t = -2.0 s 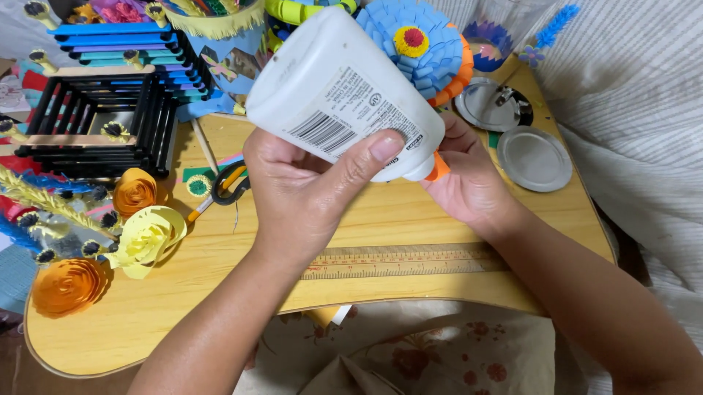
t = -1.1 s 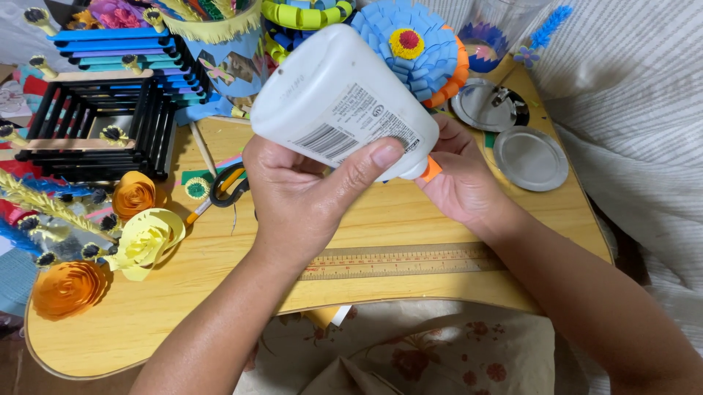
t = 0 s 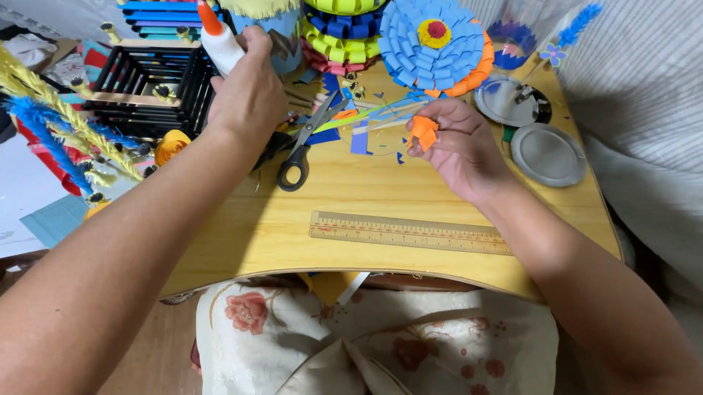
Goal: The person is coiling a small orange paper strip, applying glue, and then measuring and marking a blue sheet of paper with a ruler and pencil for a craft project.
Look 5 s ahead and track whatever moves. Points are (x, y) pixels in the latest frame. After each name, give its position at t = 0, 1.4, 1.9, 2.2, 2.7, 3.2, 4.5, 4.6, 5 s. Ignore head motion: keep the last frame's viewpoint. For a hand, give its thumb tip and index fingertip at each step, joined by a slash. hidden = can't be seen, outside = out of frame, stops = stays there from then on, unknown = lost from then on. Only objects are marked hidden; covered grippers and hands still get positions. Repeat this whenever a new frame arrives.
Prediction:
white glue bottle with orange cap: (226, 53) (243, 54) stops
small orange fringed paper coil: (424, 132) (423, 116) (419, 118) (417, 123) (418, 121) (419, 123) (419, 119) (421, 117) (426, 115)
left hand: (215, 78)/(221, 76) (412, 130)/(402, 117) (415, 132)/(404, 130) (402, 127)/(403, 125) (399, 123)/(404, 124) (401, 125)/(404, 125) (417, 123)/(405, 102) (417, 126)/(406, 104) (409, 121)/(402, 115)
right hand: (434, 141)/(425, 113) (422, 137)/(423, 110) (422, 138)/(422, 110) (399, 150)/(409, 110) (403, 131)/(412, 106) (404, 136)/(417, 109) (413, 139)/(416, 109) (419, 136)/(420, 108) (415, 132)/(423, 109)

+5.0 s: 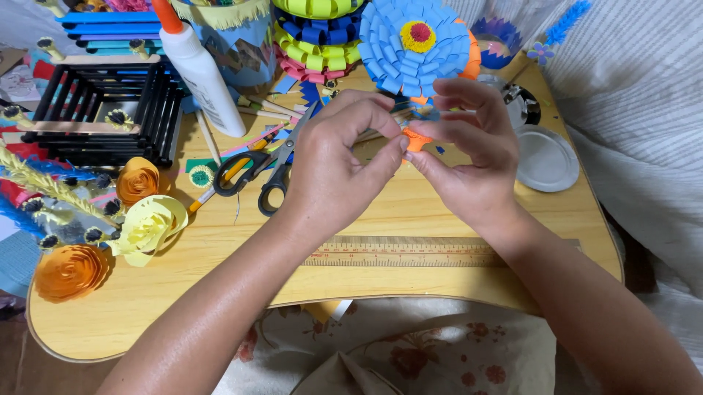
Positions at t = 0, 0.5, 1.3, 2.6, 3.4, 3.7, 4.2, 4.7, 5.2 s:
small orange fringed paper coil: (416, 138) (415, 139) (413, 142) (416, 138) (413, 140) (407, 143) (402, 148) (404, 152) (407, 151)
left hand: (398, 148)/(390, 142) (394, 146)/(381, 154) (394, 144)/(382, 154) (403, 141)/(389, 144) (410, 166)/(400, 125) (404, 165)/(399, 143) (401, 164)/(393, 147) (400, 160)/(397, 145) (397, 157)/(397, 141)
right hand: (404, 153)/(412, 130) (404, 154)/(415, 128) (400, 158)/(411, 133) (422, 154)/(421, 116) (428, 144)/(414, 116) (424, 144)/(408, 124) (420, 150)/(406, 130) (416, 158)/(418, 123) (415, 157)/(416, 123)

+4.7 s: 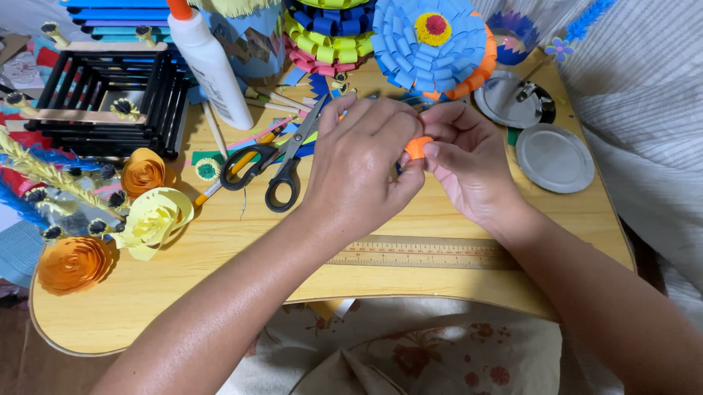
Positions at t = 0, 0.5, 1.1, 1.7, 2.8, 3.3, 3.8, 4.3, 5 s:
small orange fringed paper coil: (418, 147) (421, 146) (419, 138) (410, 127) (416, 123) (423, 125) (417, 132) stops
left hand: (415, 155)/(414, 139) (412, 152)/(413, 135) (411, 149)/(413, 131) (405, 145)/(403, 121) (412, 138)/(410, 121) (409, 139)/(412, 120) (404, 132)/(410, 125) (409, 139)/(410, 128) (407, 145)/(409, 125)
right hand: (429, 153)/(432, 118) (428, 152)/(431, 117) (428, 149)/(422, 117) (429, 139)/(429, 124) (426, 138)/(433, 121) (423, 139)/(434, 113) (411, 150)/(425, 119) (419, 142)/(428, 121) (412, 146)/(425, 120)

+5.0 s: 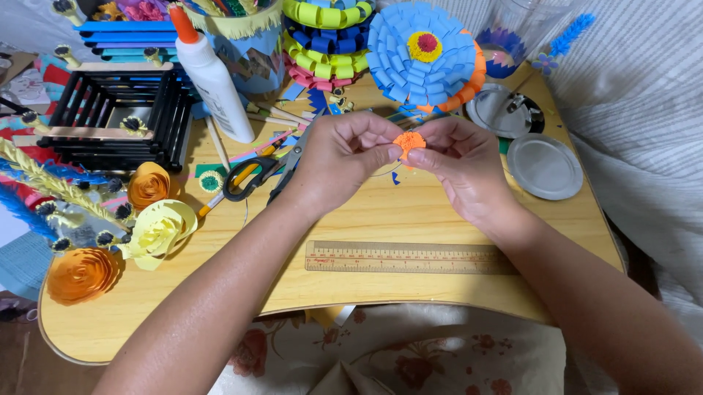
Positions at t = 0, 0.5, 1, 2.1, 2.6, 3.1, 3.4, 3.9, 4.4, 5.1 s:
left hand: (401, 156)/(402, 137) (402, 156)/(405, 143) (400, 155)/(405, 141) (400, 163)/(405, 146) (398, 153)/(405, 141) (392, 145)/(397, 145) (410, 171)/(404, 140) (400, 162)/(399, 148) (405, 163)/(402, 145) (400, 150)/(404, 143)
right hand: (406, 157)/(418, 132) (407, 153)/(421, 132) (411, 150)/(421, 131) (415, 137)/(416, 133) (411, 146)/(416, 136) (393, 169)/(406, 139) (404, 157)/(417, 130) (417, 141)/(418, 134) (415, 139)/(417, 137) (408, 162)/(416, 137)

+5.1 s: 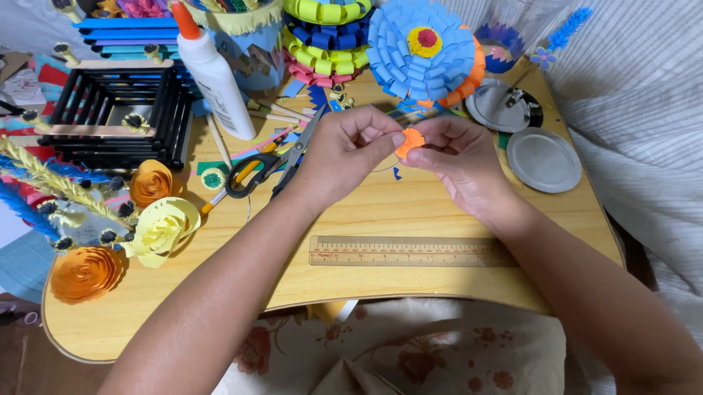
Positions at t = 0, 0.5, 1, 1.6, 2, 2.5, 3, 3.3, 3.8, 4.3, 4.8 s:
small orange fringed paper coil: (410, 143) (420, 149) (425, 152) (416, 150) (414, 150) (419, 151) (414, 152) (412, 148) (417, 151) (384, 118) (270, 106)
left hand: (399, 144)/(402, 137) (359, 101)/(362, 108) (373, 127)/(370, 135) (360, 127)/(366, 130) (356, 117)/(361, 121) (358, 125)/(364, 127) (389, 166)/(393, 167) (408, 181)/(407, 181) (409, 181)/(410, 181) (407, 181)/(406, 184) (402, 184)/(407, 178)
right hand: (407, 155)/(415, 130) (432, 154)/(424, 134) (460, 130)/(460, 118) (434, 159)/(425, 160) (433, 158)/(427, 158) (437, 162)/(429, 149) (430, 160)/(423, 156) (426, 162)/(420, 153) (420, 165)/(403, 148) (386, 128)/(363, 103) (276, 124)/(253, 104)

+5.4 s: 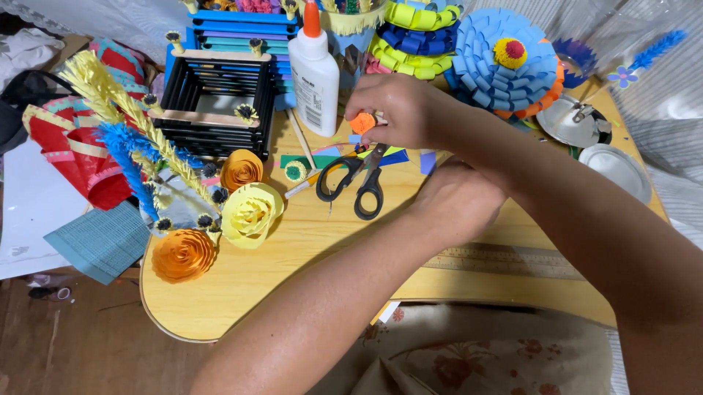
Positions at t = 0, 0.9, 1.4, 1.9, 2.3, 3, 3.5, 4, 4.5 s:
flat orange paper strip: (488, 160) (488, 160) (498, 172) (518, 198) (528, 210) stops
light blue paper scrap: hidden hidden (536, 150) (520, 148) (523, 179) (524, 187) (523, 179) (548, 183) (548, 183)
left hand: (486, 195)/(495, 189) (420, 145)/(417, 134) (427, 138)/(422, 137) (438, 139)/(431, 134) (443, 148)/(440, 139) (461, 172)/(473, 153) (467, 169)/(472, 153) (595, 217)/(610, 211) (376, 281)/(373, 258)
right hand: (370, 140)/(353, 118) (522, 130)/(518, 122) (516, 213)/(501, 183) (539, 171)/(520, 154) (556, 153)/(534, 147) (567, 164)/(531, 168) (555, 183)/(527, 189) (576, 177)/(577, 170) (432, 327)/(425, 327)

